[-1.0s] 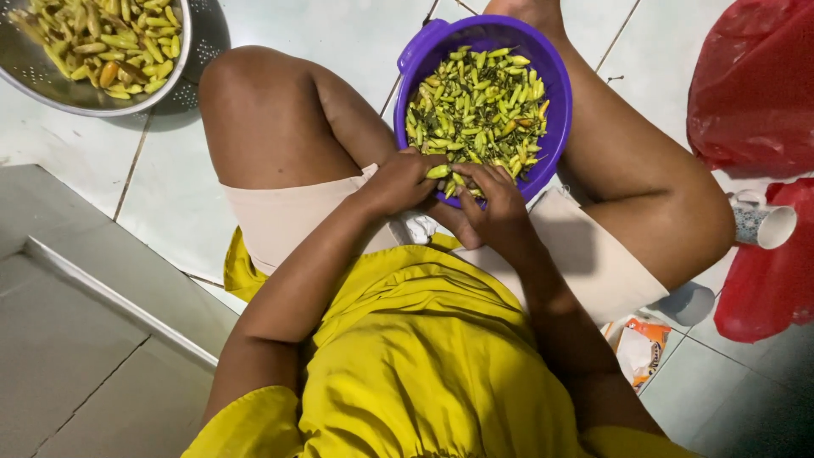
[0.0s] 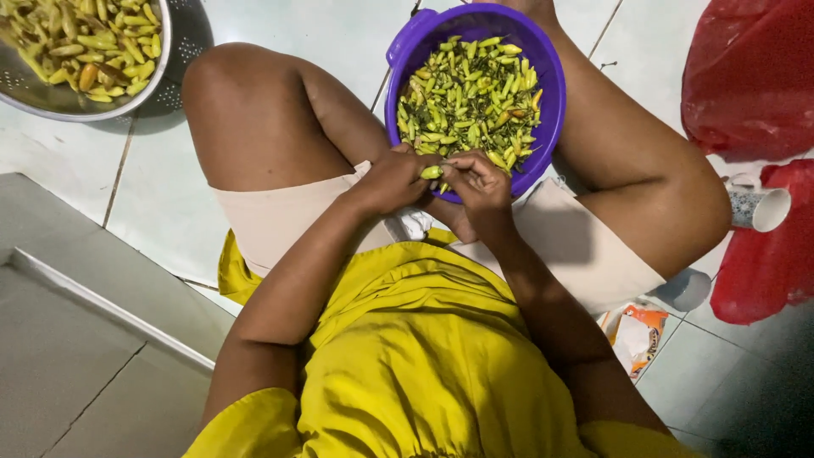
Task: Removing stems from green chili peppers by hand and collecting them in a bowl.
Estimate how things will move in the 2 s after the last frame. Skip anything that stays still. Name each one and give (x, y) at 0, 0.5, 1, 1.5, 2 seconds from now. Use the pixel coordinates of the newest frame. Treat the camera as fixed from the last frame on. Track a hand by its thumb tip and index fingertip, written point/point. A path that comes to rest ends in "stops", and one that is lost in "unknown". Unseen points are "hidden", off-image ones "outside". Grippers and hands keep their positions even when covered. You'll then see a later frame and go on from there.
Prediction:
right hand: (442, 171)/(441, 167) (508, 169)/(519, 152) (466, 173)/(467, 160) (455, 171)/(455, 157) (492, 156)/(493, 140)

